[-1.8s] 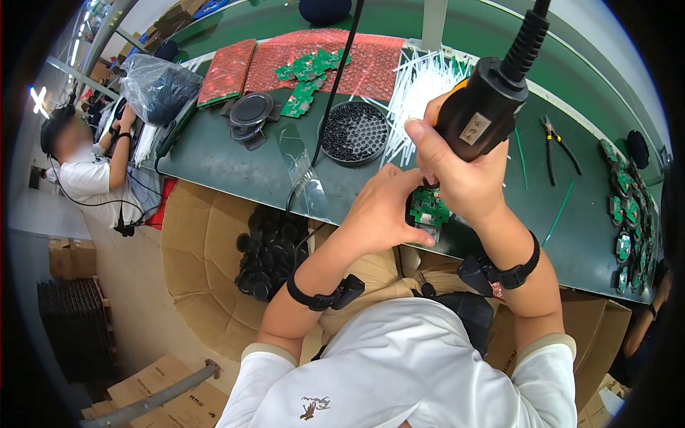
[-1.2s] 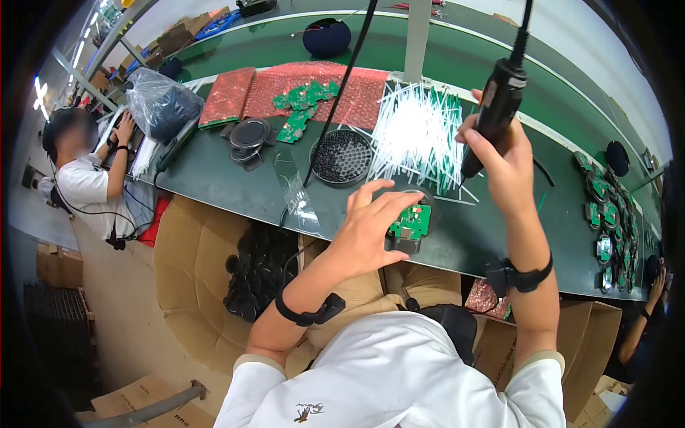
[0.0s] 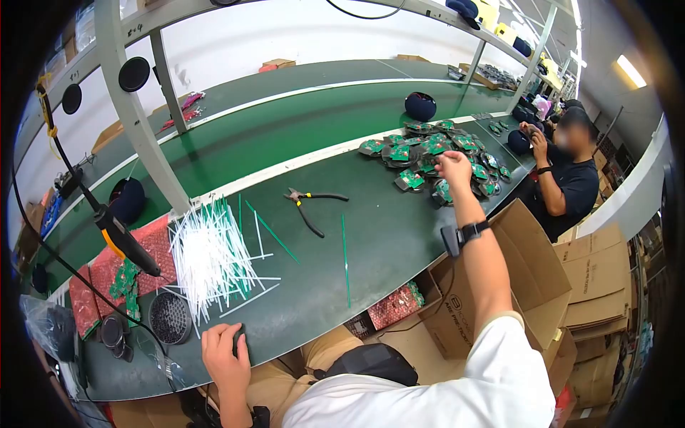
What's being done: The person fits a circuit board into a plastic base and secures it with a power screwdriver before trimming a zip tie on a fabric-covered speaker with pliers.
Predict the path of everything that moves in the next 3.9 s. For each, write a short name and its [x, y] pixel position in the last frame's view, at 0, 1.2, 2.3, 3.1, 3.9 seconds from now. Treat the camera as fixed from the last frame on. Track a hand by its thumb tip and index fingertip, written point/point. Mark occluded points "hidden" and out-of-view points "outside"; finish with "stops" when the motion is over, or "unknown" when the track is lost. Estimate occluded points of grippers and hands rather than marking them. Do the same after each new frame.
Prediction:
green circuit board: hidden hidden hidden [93, 298] [189, 340]
green circuit board: hidden hidden hidden [95, 277] [209, 328]
left hand: [242, 340]/[238, 329] [216, 335]/[214, 322] [96, 314]/[93, 313] [90, 313]/[83, 312] [158, 361]/[147, 354]
right hand: [439, 156]/[443, 153] [225, 231]/[239, 171] [219, 271]/[217, 269] [217, 290]/[213, 290] [222, 335]/[207, 311]

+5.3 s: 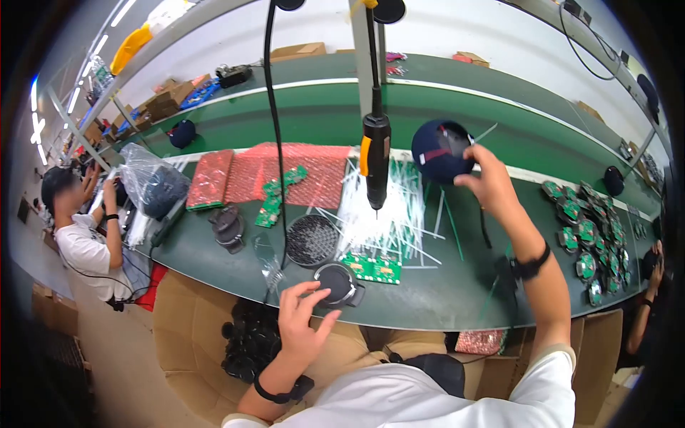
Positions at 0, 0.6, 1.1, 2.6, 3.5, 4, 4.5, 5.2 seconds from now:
black and yellow pliers: [485, 230] [485, 230] [512, 245] [472, 285] [502, 256] stops
navy fabric-covered speaker: [443, 150] [462, 285] [474, 287] [469, 284] [473, 273] [484, 135] [493, 179] [493, 179]
left hand: [335, 313]/[327, 292] [473, 294]/[474, 257] [466, 294]/[471, 265] [472, 272]/[470, 264] [376, 269]/[370, 248] [392, 315]/[392, 312] [373, 311]/[362, 294] [300, 271]/[304, 267]
right hand: [458, 181]/[468, 157] [495, 223]/[516, 201] [510, 264]/[517, 254] [469, 293]/[480, 287] [458, 294]/[475, 265] [486, 141]/[499, 126] [414, 248]/[417, 231] [392, 280]/[389, 249]

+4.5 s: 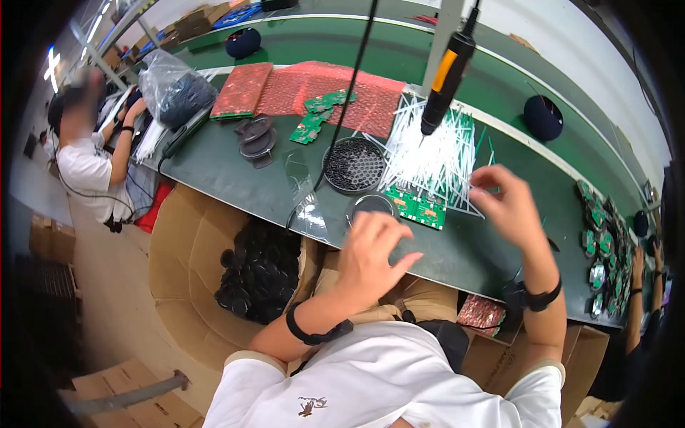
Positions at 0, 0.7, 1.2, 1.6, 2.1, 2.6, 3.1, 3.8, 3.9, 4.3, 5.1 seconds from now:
round gray plastic base: [371, 210] [365, 228] [393, 230] [414, 238] [414, 238] [414, 238] [402, 216] [412, 226] [413, 226] [411, 222] [418, 219]
green circuit board: [401, 202] [409, 198] [415, 183] [408, 203] [416, 203] [426, 218] [429, 208] [416, 226] [416, 226] [413, 217] hidden
green circuit board: [430, 213] [440, 210] [445, 200] [443, 211] [448, 211] [462, 181] stops
left hand: [420, 254]/[413, 232] [342, 194]/[346, 192] [377, 210]/[371, 198] [412, 209]/[406, 181] [419, 204]/[417, 182] [419, 216]/[428, 201] [394, 253]/[395, 227] [396, 251]/[407, 217] [393, 250]/[408, 219] [399, 238]/[407, 218] [417, 221]/[413, 206]
right hand: [471, 196]/[475, 180] [436, 226]/[441, 192] [442, 205]/[444, 183] [438, 209]/[436, 199] [444, 206]/[446, 197] [438, 207]/[431, 199] [442, 204]/[441, 191] [424, 226]/[418, 209] stops

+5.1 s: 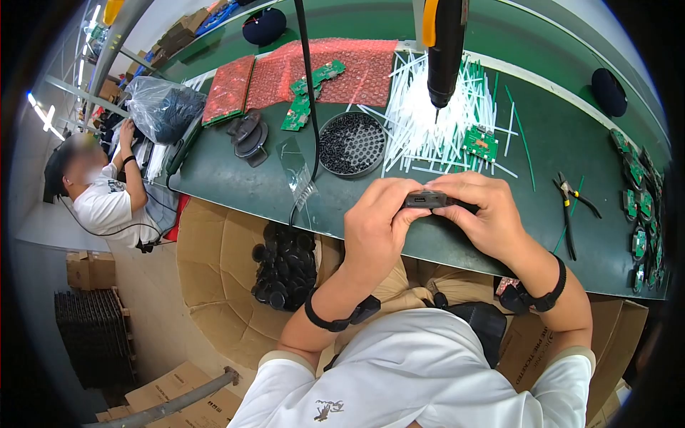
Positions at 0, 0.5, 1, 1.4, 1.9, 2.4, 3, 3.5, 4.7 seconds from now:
round gray plastic base: [427, 200] [425, 201] [430, 199] [428, 200] [425, 205] [420, 229] [426, 220] stops
green circuit board: hidden hidden hidden hidden hidden [422, 230] [427, 227] [426, 228] [432, 220]
left hand: [425, 204]/[417, 186] [424, 205]/[418, 187] [428, 206]/[424, 188] [427, 210]/[421, 188] [430, 215]/[418, 194] [406, 249]/[416, 234] [431, 270]/[422, 233] [431, 270]/[423, 234] [428, 249]/[419, 220]
right hand: [440, 208]/[431, 187] [440, 208]/[431, 188] [440, 207]/[433, 187] [440, 209]/[434, 189] [441, 209]/[434, 191] [442, 231]/[432, 210] [446, 220]/[440, 206] [448, 222]/[442, 209] [452, 209]/[449, 195]

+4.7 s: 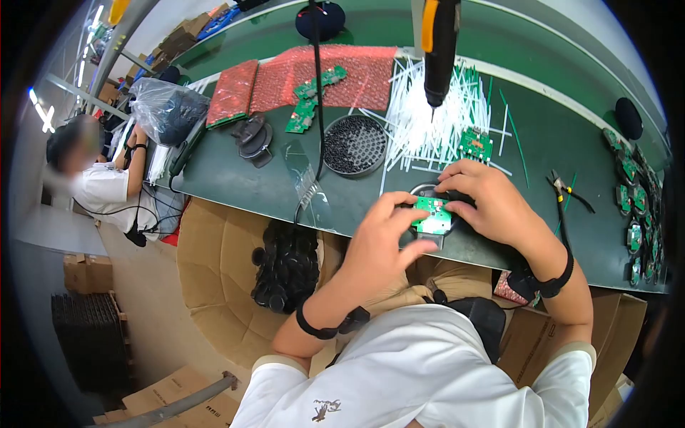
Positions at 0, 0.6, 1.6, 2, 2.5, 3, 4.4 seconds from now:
black and orange power screwdriver: [439, 47] [441, 58] [499, 106] [500, 113] [490, 115] [481, 113] [471, 119]
left hand: [428, 241]/[419, 214] [361, 160]/[355, 157] [416, 206]/[417, 194] [419, 207]/[419, 194] [420, 213]/[419, 185] [423, 217]/[418, 186] [428, 253]/[424, 190]
right hand: [451, 204]/[447, 191] [428, 92]/[422, 60] [447, 125]/[440, 100] [443, 133]/[437, 101] [430, 139]/[425, 107] [419, 140]/[420, 109] [413, 141]/[416, 127]

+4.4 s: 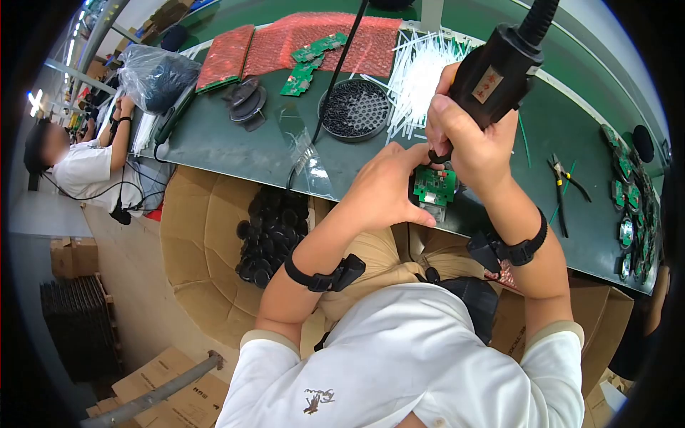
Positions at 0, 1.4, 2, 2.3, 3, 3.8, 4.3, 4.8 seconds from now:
black and orange power screwdriver: [488, 86] [501, 25] stops
round gray plastic base: [432, 190] [480, 207] [535, 207] [631, 201] [649, 197] hidden hidden hidden
green circuit board: [433, 186] [478, 217] [525, 208] [630, 202] [649, 195] hidden hidden hidden
navy fabric-covered speaker: outside outside outside outside outside outside outside [519, 25]
left hand: [430, 225]/[428, 158] [461, 261]/[502, 190] [482, 250]/[505, 178] [442, 199]/[453, 180] [444, 189]/[448, 183] [442, 185]/[445, 178] stops
right hand: [431, 97]/[434, 85] [497, 215]/[502, 175] [551, 215]/[556, 200] [635, 220]/[636, 219] [649, 206]/[653, 203] [616, 281]/[653, 310] [468, 13]/outside [524, 61]/[537, 43]

